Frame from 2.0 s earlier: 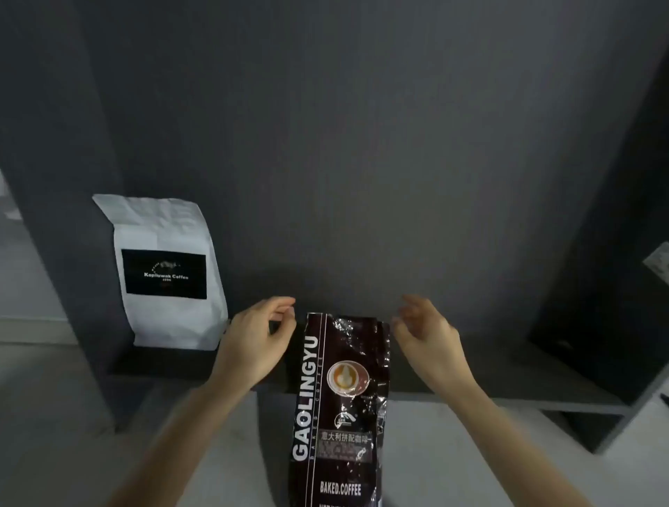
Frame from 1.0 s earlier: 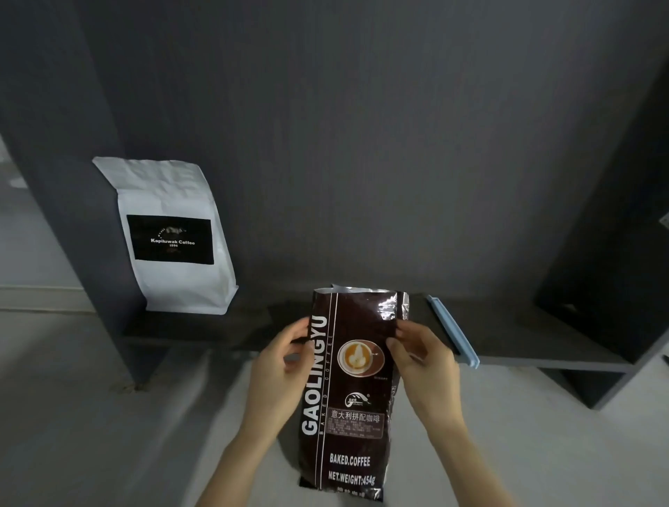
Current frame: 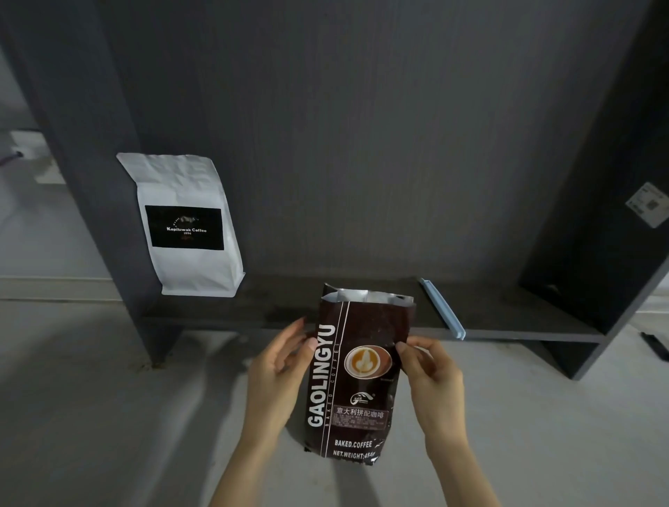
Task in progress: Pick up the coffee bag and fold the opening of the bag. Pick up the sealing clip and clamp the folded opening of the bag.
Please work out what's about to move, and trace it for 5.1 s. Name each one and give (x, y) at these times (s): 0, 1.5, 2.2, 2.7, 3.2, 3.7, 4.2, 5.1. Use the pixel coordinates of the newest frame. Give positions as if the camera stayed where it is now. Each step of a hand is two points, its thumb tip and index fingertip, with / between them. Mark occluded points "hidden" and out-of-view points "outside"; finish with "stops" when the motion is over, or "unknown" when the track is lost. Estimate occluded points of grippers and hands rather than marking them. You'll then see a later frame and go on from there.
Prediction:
dark brown coffee bag: (356, 378) (353, 400) (352, 397) (351, 399) (347, 394) (348, 397) (352, 397) (351, 408)
light blue sealing clip: (442, 308) (442, 308) (442, 308) (442, 308) (442, 308) (437, 305) (416, 309) (373, 375)
left hand: (315, 340)/(309, 311) (329, 368)/(332, 342) (337, 376)/(326, 356) (332, 376)/(318, 381) (326, 371)/(323, 362) (325, 376)/(325, 355) (337, 376)/(333, 334) (314, 351)/(330, 347)
right hand: (398, 344)/(397, 345) (396, 368)/(387, 346) (386, 372)/(388, 360) (385, 371)/(387, 362) (446, 319)/(466, 303) (455, 326)/(457, 311) (443, 326)/(437, 311) (395, 388)/(387, 373)

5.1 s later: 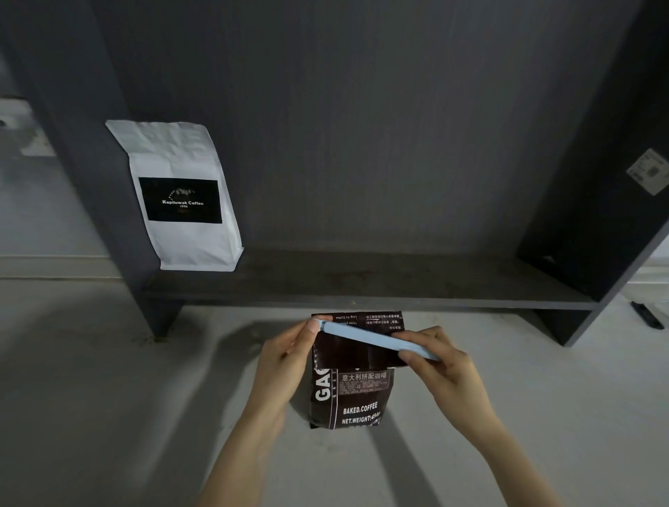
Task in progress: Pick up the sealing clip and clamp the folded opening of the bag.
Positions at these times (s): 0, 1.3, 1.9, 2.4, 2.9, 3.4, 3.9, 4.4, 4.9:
light blue sealing clip: (376, 340) (387, 337) (404, 322) (372, 313) (357, 327) (354, 327) (350, 330) stops
left hand: (317, 318)/(333, 314) (318, 318)/(329, 309) (323, 340)/(315, 317) (318, 345)/(314, 317) (315, 345)/(315, 319) (321, 344)/(314, 311) (318, 334)/(318, 320) (315, 335)/(319, 320) (318, 338)/(316, 328)
right hand: (397, 353)/(390, 337) (432, 351)/(424, 342) (444, 339)/(437, 328) (411, 330)/(403, 317) (394, 325)/(385, 306) (396, 330)/(390, 314) (392, 328)/(383, 308) (318, 331)/(316, 307) (321, 328)/(320, 313)

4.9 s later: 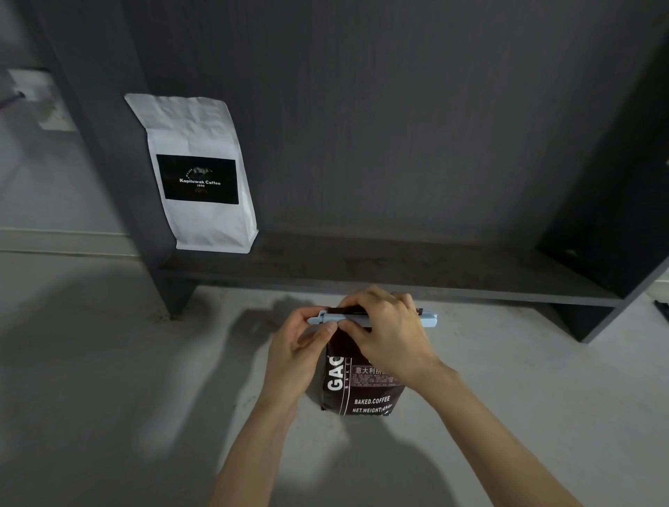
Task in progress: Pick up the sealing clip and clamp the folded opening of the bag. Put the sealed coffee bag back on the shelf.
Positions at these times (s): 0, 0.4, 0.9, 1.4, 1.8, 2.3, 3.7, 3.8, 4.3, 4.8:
dark brown coffee bag: (362, 366) (365, 367) (365, 366) (365, 366) (365, 366) (365, 366) (364, 356) (364, 356) (333, 283) (303, 194)
light blue sealing clip: (372, 320) (373, 322) (370, 321) (373, 322) (373, 324) (373, 323) (363, 306) (363, 306) (331, 228) (302, 142)
left hand: (334, 322)/(333, 313) (336, 325)/(333, 317) (335, 327)/(333, 320) (340, 327)/(337, 327) (339, 330)/(335, 335) (339, 331)/(327, 341) (349, 377)/(331, 329) (341, 378)/(332, 332) (306, 298)/(289, 247) (273, 204)/(261, 172)
right hand: (338, 313)/(337, 298) (340, 315)/(337, 301) (337, 315)/(332, 304) (340, 315)/(332, 299) (340, 316)/(332, 302) (341, 315)/(332, 301) (393, 381)/(388, 349) (393, 380)/(390, 349) (361, 304)/(362, 273) (324, 213)/(330, 196)

